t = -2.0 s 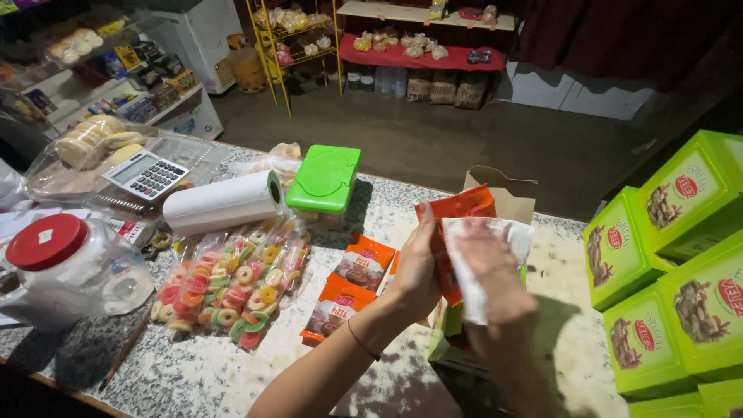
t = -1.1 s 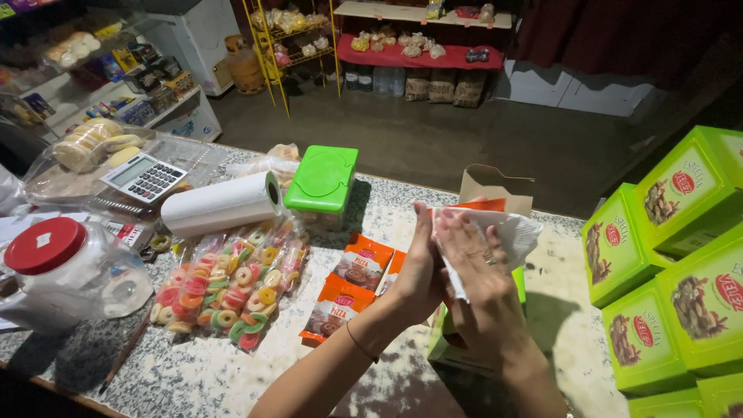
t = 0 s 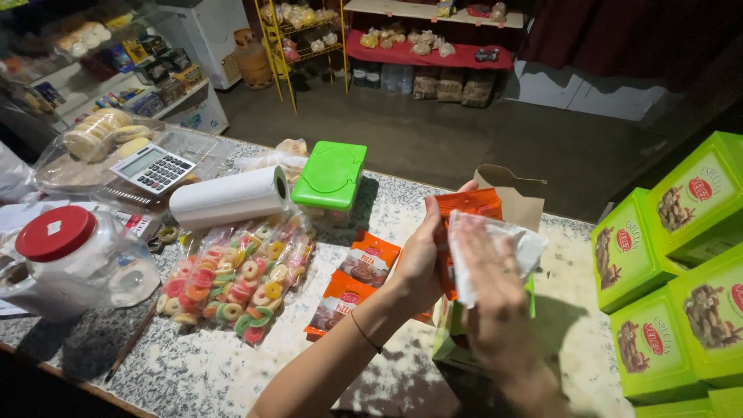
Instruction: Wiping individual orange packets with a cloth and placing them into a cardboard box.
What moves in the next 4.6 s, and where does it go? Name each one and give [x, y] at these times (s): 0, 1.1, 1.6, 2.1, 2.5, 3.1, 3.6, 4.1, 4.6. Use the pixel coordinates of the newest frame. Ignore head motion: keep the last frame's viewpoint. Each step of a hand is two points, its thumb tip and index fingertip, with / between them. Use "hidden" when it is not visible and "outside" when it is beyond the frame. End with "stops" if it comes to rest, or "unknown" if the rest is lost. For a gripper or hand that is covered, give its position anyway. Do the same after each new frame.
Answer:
white paper towel: [493, 248] [497, 236] [521, 248] [537, 243] [490, 245] [492, 241] [460, 261] [508, 251] [507, 262]
orange pizza seasoning packet: [462, 232] [458, 238] [467, 240] [474, 236] [461, 213] [439, 214] [440, 206] [441, 210] [474, 232]
left hand: [431, 194]/[478, 185] [427, 192]/[487, 207] [421, 194]/[466, 193] [459, 212]/[489, 215] [436, 200]/[476, 220] [409, 186]/[449, 209] [403, 179]/[454, 186] [400, 181]/[460, 183] [443, 211]/[479, 186]
right hand: [474, 272]/[459, 229] [483, 272]/[469, 218] [501, 249]/[486, 266] [533, 243]/[533, 238] [456, 279]/[448, 231] [487, 277]/[463, 226] [432, 295]/[411, 269] [477, 284]/[462, 259] [485, 269]/[491, 227]

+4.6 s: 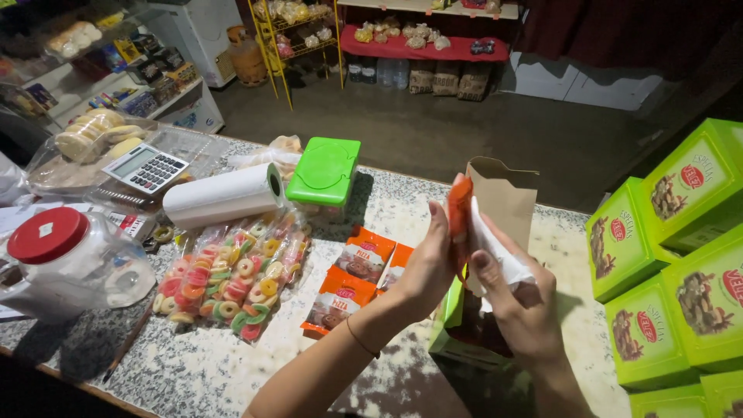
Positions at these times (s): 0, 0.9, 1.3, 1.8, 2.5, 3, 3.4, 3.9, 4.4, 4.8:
white paper towel: [497, 253] [586, 277] [596, 279] [584, 274] [516, 313] [529, 313] [542, 309] [549, 238] [483, 226] [474, 216]
orange pizza seasoning packet: [461, 223] [483, 295] [482, 285] [482, 298] [480, 304] stops
orange pizza seasoning packet: [337, 304] [337, 304] [337, 304] [337, 304] [337, 304] [337, 304] [345, 306] [381, 198] [426, 214] [402, 212]
open green cardboard box: [471, 319] [471, 319] [479, 306] [477, 304] [485, 303] [479, 306] [455, 304] stops
left hand: [432, 203]/[469, 178] [462, 282]/[485, 269] [452, 284]/[465, 277] [438, 301]/[446, 312] [498, 340]/[499, 295] [439, 275]/[439, 270] [349, 292]/[322, 296] [396, 191]/[407, 185] [432, 191]/[441, 219] [421, 178]/[477, 203]
right hand: [474, 260]/[482, 218] [585, 253]/[605, 227] [596, 258]/[624, 226] [585, 260]/[599, 227] [504, 322]/[501, 294] [520, 320]/[517, 291] [552, 302]/[549, 282] [571, 227]/[577, 204] [450, 258]/[448, 212] [438, 253]/[431, 205]

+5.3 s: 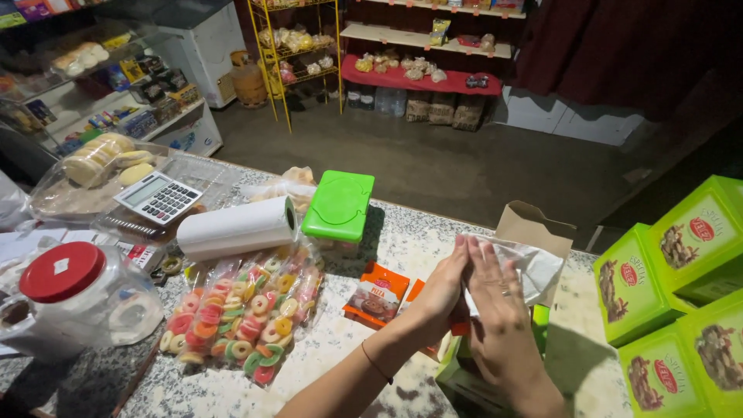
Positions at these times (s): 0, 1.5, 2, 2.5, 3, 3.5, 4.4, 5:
white paper towel: [517, 269] [500, 275] [519, 274] [495, 286] [522, 274] [504, 280] [501, 278] [500, 287]
orange pizza seasoning packet: [461, 304] [471, 250] [470, 268] [470, 248] [464, 267] [455, 252] [452, 247] [447, 244]
left hand: [468, 241]/[495, 253] [445, 228]/[481, 217] [434, 224]/[471, 212] [434, 225]/[465, 212] [427, 222]/[457, 209] [438, 219]/[453, 255] [432, 222]/[488, 246] [418, 216]/[477, 232]
right hand: [484, 311]/[468, 251] [476, 313]/[455, 265] [529, 303]/[505, 244] [489, 330]/[450, 274] [538, 323]/[484, 257] [502, 339]/[472, 258] [517, 327]/[462, 268] [479, 326]/[453, 299]

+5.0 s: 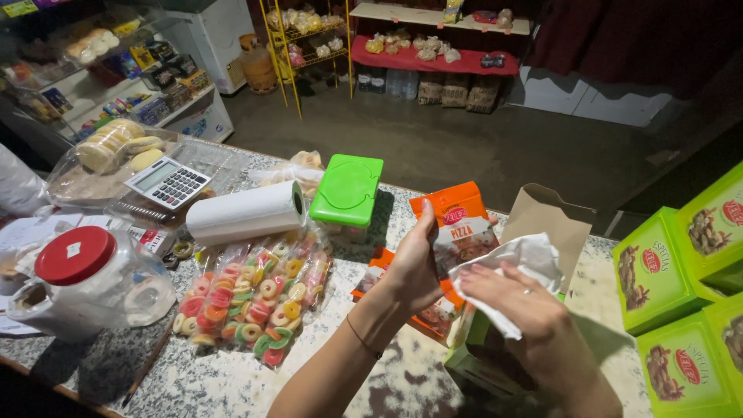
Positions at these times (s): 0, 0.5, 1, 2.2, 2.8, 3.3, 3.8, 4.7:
white paper towel: [513, 273] [516, 270] [555, 272] [536, 305] [526, 262] [536, 252] [543, 247] [499, 260]
orange pizza seasoning packet: [457, 229] [458, 229] [467, 242] [492, 247] [490, 229] [481, 246] [487, 261] [477, 219]
left hand: [427, 199]/[489, 216] [430, 199]/[490, 215] [439, 204]/[498, 225] [473, 219]/[489, 229] [464, 217]/[482, 243] [461, 219]/[520, 218] [497, 238]/[499, 260] [450, 208]/[476, 183]
right hand: [490, 313]/[463, 285] [492, 312]/[471, 280] [575, 289]/[551, 243] [541, 258]/[543, 264] [488, 294]/[481, 253] [486, 290]/[494, 232] [503, 283]/[511, 224] [455, 307]/[454, 254]

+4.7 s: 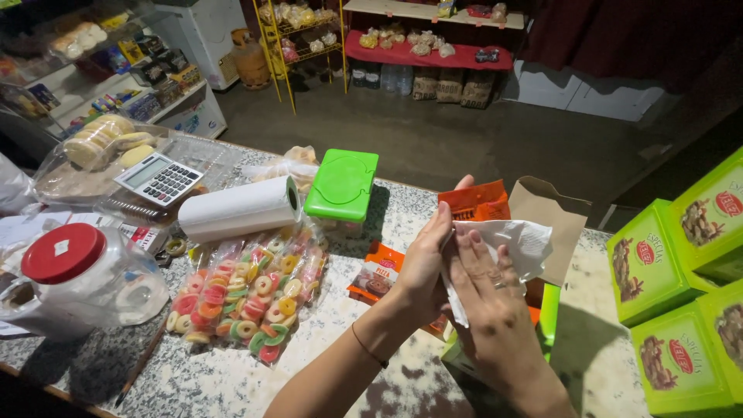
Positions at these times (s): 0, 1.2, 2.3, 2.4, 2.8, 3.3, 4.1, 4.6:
white paper towel: [497, 253] [530, 250] [533, 251] [537, 251] [529, 267] [613, 275] [553, 326] [621, 319]
orange pizza seasoning packet: [474, 212] [454, 224] [456, 228] [473, 240] [507, 253] [550, 267] [517, 323] [516, 323]
left hand: [447, 202]/[473, 176] [436, 194]/[476, 205] [437, 196]/[484, 204] [435, 196]/[480, 210] [461, 229]/[511, 212] [471, 219]/[514, 208] [523, 279]/[541, 279] [532, 382]/[516, 367]
right hand: [453, 301]/[452, 247] [540, 277]/[546, 223] [534, 257]/[549, 216] [549, 276]/[549, 227] [489, 288]/[524, 229] [574, 273]/[602, 224] [556, 319]/[539, 302] [637, 297]/[641, 274]

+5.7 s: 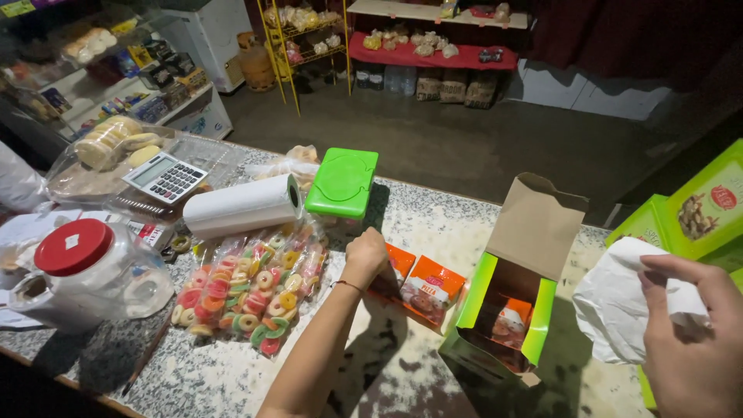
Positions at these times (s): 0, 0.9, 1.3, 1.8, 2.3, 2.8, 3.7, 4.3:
white paper towel: [621, 300] [575, 265] [517, 243] [515, 239] [518, 241] [535, 230] [510, 246] [520, 234]
orange pizza seasoning packet: [391, 269] [454, 219] [458, 234] [450, 251] [440, 272] [458, 253] [460, 239] [459, 243]
left hand: [388, 272]/[373, 245] [461, 205]/[463, 191] [453, 203]/[487, 215] [453, 207]/[512, 220] [455, 210]/[518, 232] [481, 224]/[500, 247] [453, 206]/[492, 197] [471, 215]/[486, 221]
right hand: [644, 278]/[649, 256] [578, 253]/[587, 228] [502, 292]/[478, 226] [451, 294]/[471, 229] [454, 293]/[468, 238] [511, 263]/[494, 219] [487, 275]/[466, 236] [492, 256]/[485, 222]

